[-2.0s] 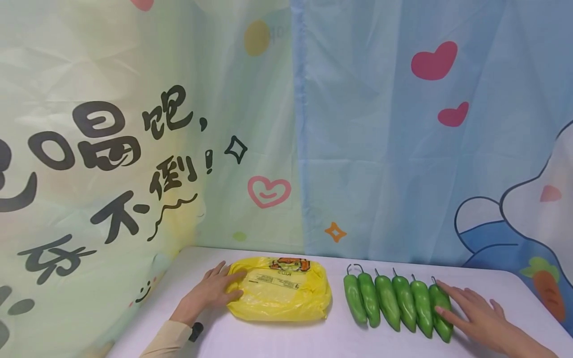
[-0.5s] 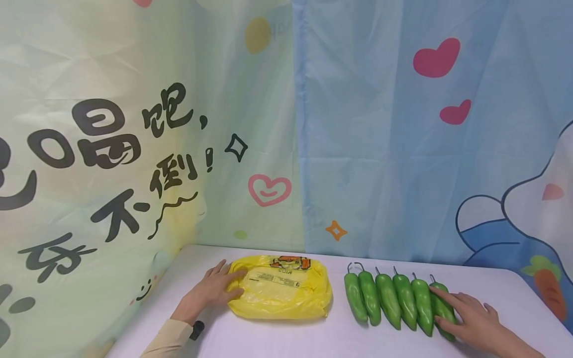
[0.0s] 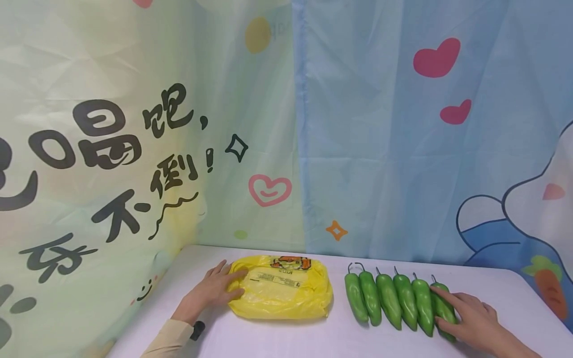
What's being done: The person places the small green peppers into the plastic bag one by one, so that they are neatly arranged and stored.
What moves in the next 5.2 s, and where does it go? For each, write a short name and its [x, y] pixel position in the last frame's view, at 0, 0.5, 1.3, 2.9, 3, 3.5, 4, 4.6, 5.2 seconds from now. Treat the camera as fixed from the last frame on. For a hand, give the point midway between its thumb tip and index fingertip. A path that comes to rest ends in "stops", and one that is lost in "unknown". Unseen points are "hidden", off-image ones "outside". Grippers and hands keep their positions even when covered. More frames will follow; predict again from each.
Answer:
small green pepper: [443, 309] [443, 309] [445, 306] [440, 296] [439, 296] [435, 292] [433, 291] [427, 290] [423, 288]

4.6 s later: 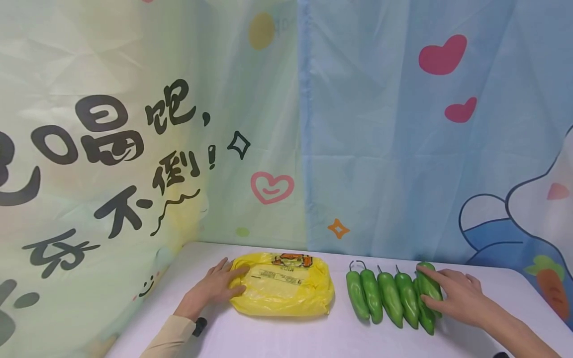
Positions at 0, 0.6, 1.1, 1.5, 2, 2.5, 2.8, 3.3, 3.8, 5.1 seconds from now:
small green pepper: [429, 288] [424, 287] [421, 285] [415, 284] [405, 282] [399, 280] [394, 280] [385, 279] [375, 279] [351, 278]
right hand: [423, 280] [417, 278] [413, 277] [407, 276] [399, 275] [392, 274] [387, 273] [379, 273] [370, 273] [347, 270]

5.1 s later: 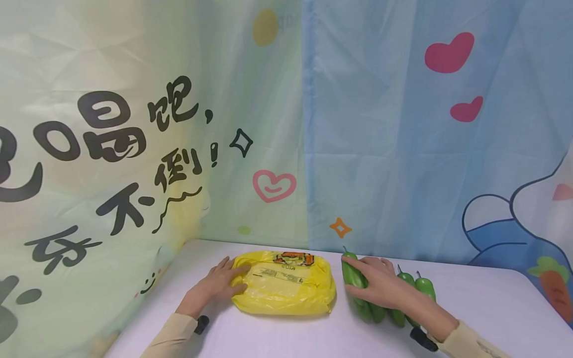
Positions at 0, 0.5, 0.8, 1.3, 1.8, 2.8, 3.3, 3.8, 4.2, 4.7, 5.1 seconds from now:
small green pepper: [353, 277] [345, 274] [339, 273] [331, 272] [322, 272] [297, 273] [287, 273] [282, 275] [276, 274] [272, 275] [264, 276]
right hand: [349, 270] [341, 265] [336, 264] [328, 264] [318, 264] [294, 263] [286, 265] [281, 265] [277, 264] [272, 266] [265, 266]

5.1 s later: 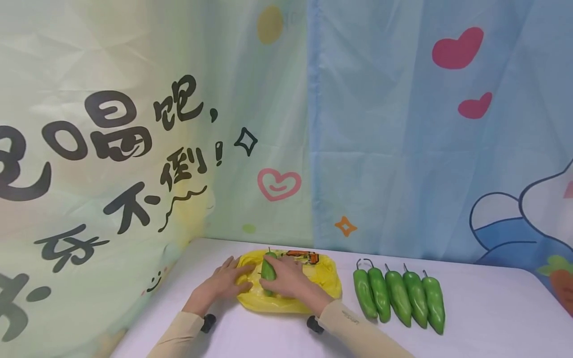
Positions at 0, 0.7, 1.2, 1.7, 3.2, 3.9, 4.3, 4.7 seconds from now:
right hand: [270, 265] [265, 264] [262, 265] [262, 266] [265, 265] [277, 264] [283, 266] [285, 267]

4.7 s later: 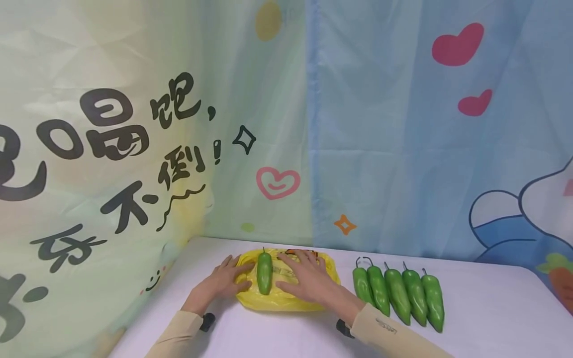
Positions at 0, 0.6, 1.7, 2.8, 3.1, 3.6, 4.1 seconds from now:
right hand: [284, 266] [296, 268] [316, 271] [345, 272] [351, 275] [364, 276] [379, 280]

